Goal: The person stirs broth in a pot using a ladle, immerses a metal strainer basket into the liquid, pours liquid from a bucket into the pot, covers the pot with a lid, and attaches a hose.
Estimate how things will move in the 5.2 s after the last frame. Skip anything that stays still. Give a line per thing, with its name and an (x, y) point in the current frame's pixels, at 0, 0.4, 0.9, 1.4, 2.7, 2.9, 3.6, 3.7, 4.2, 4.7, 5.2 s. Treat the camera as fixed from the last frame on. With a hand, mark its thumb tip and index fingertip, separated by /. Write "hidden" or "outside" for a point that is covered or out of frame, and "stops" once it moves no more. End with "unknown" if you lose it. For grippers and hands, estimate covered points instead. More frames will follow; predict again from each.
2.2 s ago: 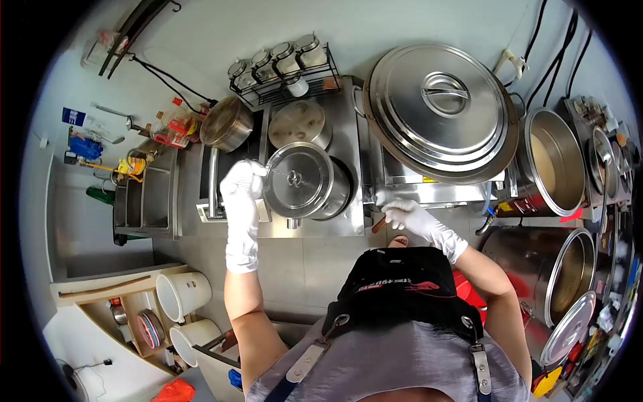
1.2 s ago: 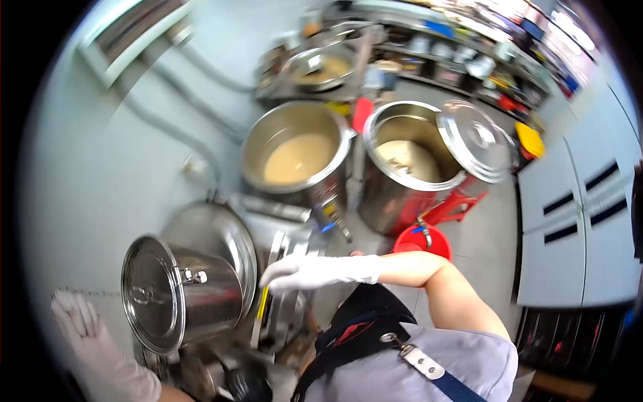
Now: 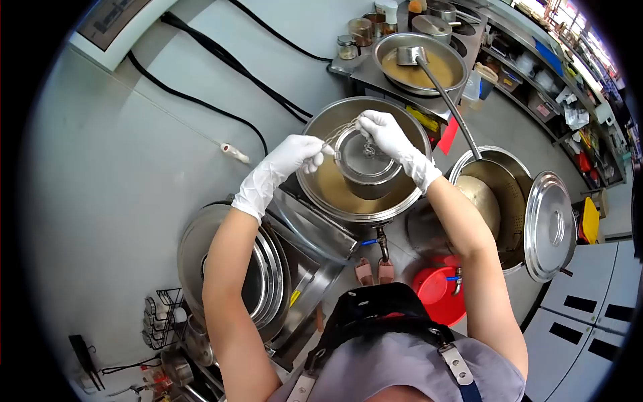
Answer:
metal strainer basket with chain: (368, 158) (357, 163) (357, 170) (360, 176) (359, 173) (357, 170) (366, 160) (368, 160) (375, 155) (383, 172) (386, 176)
left hand: (322, 144)/(330, 153) (317, 152)/(319, 161) (317, 160)/(319, 169) (338, 173)/(337, 180) (340, 166)/(339, 170) (336, 170)/(337, 172) (348, 159)/(347, 163) (351, 159)/(350, 163) (360, 160)/(357, 165) (369, 188)/(368, 188) (368, 190)/(366, 192)
right hand: (360, 121)/(358, 130) (352, 143)/(349, 148) (350, 160)/(348, 162) (357, 178)/(354, 178) (359, 175)/(356, 175) (358, 174)/(356, 177) (364, 167)/(363, 166) (366, 170)/(365, 166) (400, 184)/(394, 182) (433, 277)/(427, 274) (424, 321)/(422, 320)

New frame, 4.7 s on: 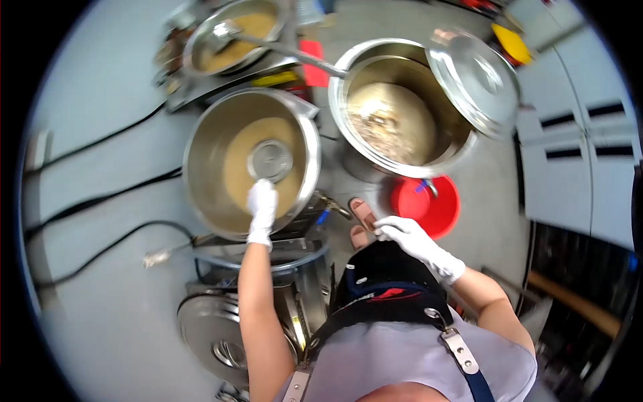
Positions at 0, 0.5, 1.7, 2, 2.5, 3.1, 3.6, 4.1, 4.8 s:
metal strainer basket with chain: (270, 162) (275, 163) (280, 159) (278, 160) (284, 155) stops
blue tap lever: (420, 187) (420, 187) (420, 187) (420, 187) (419, 192) hidden hidden hidden (439, 191)
left hand: (269, 187)/(270, 188) (270, 189)/(271, 192) (266, 192)/(268, 196) (261, 193)/(264, 197) stops
right hand: (385, 229)/(377, 229) (420, 255)/(418, 255) (410, 238)/(408, 242) (393, 237)/(390, 240) (423, 189)/(419, 193) (423, 185)/(419, 185) (432, 192)/(432, 191) (434, 189)/(437, 183) (438, 190)/(441, 188)

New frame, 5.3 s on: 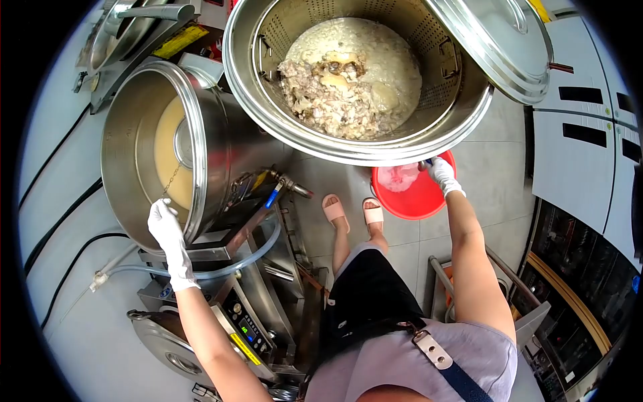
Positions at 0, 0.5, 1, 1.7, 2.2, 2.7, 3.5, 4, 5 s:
red plastic bucket: (412, 188) (412, 188) (412, 188) (415, 176) (426, 170) (437, 193) (427, 193) (427, 208) (436, 217)
blue tap lever: (428, 162) (428, 161) (417, 159) (402, 157) stops
right hand: (423, 163)/(431, 161) (425, 163)/(430, 163) (408, 160)/(407, 161) (405, 208)/(397, 207) (432, 203)/(435, 199) (450, 224)/(453, 220) (442, 223)/(445, 219) (444, 239)/(446, 234) (458, 244)/(461, 239)

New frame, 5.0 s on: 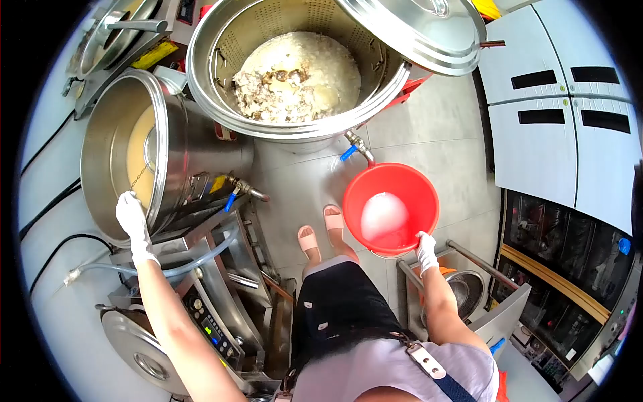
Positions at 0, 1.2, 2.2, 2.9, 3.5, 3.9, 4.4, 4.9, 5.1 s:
metal strainer basket with chain: (150, 149) (122, 188) (118, 229) (119, 221) hidden hidden hidden hidden hidden
red plastic bucket: (390, 209) (131, 285) (69, 212) (80, 180) (84, 159) (79, 160) (70, 179) (49, 184) (58, 188)
left hand: (128, 194)/(134, 194) (127, 203)/(129, 199) (135, 232)/(134, 231) (133, 217)/(136, 215) (134, 216)/(139, 213) (136, 215)/(141, 213) (128, 220)/(134, 220) (111, 216)/(115, 214) (106, 205)/(110, 204)

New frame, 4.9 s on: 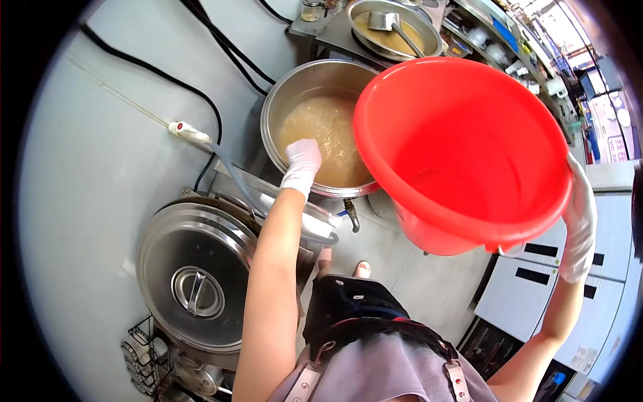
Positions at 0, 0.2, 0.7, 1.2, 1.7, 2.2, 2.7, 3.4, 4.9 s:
red plastic bucket: (460, 157) (494, 198) (504, 291) (442, 299) (412, 261) (415, 259) (412, 245) stops
left hand: (312, 151)/(311, 152) (315, 141)/(313, 142) (322, 129)/(317, 129) (337, 152)/(330, 148) (320, 157)/(314, 159) (330, 161)/(325, 160) (321, 145)/(318, 147) (334, 136)/(331, 140) (326, 144)/(326, 147)
right hand: (570, 155)/(555, 148) (589, 221)/(578, 209) (555, 322)/(548, 314) (460, 316)/(459, 314) (420, 287)/(419, 285) (419, 277)/(417, 277) (405, 217)/(401, 210) (330, 142)/(328, 142) (330, 139)/(331, 140)

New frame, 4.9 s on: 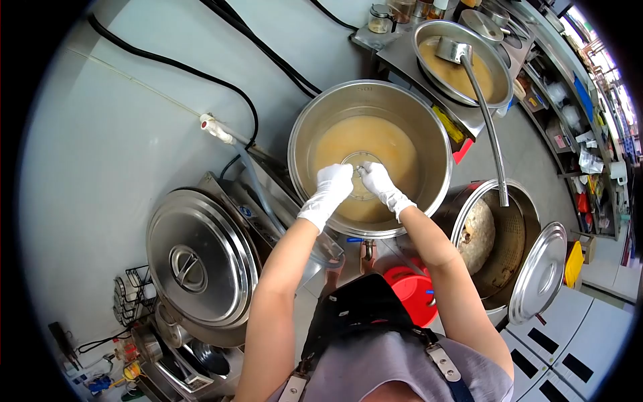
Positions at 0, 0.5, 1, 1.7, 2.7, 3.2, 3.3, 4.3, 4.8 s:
metal strainer basket with chain: (361, 175) hidden hidden (342, 195) (337, 203) (339, 198) (349, 193) hidden hidden
large steel lid with handle: (197, 263) (197, 263) (197, 263) (197, 263) (190, 267) (175, 255) (177, 248) (366, 158) (364, 159)
left hand: (347, 176)/(347, 178) (353, 197)/(352, 197) (351, 204)/(351, 206) (351, 212)/(350, 212) (348, 248)/(349, 246) (348, 245)/(348, 240) (349, 244)/(349, 239) (343, 240)/(346, 243) (331, 254)/(333, 252)
right hand: (357, 169)/(360, 170) (362, 183)/(361, 182) (356, 196)/(354, 194) (358, 193)/(354, 192) (186, 272)/(179, 271) (172, 273)/(161, 268) (178, 266)/(159, 260) (368, 147)/(369, 135) (363, 146)/(369, 132)

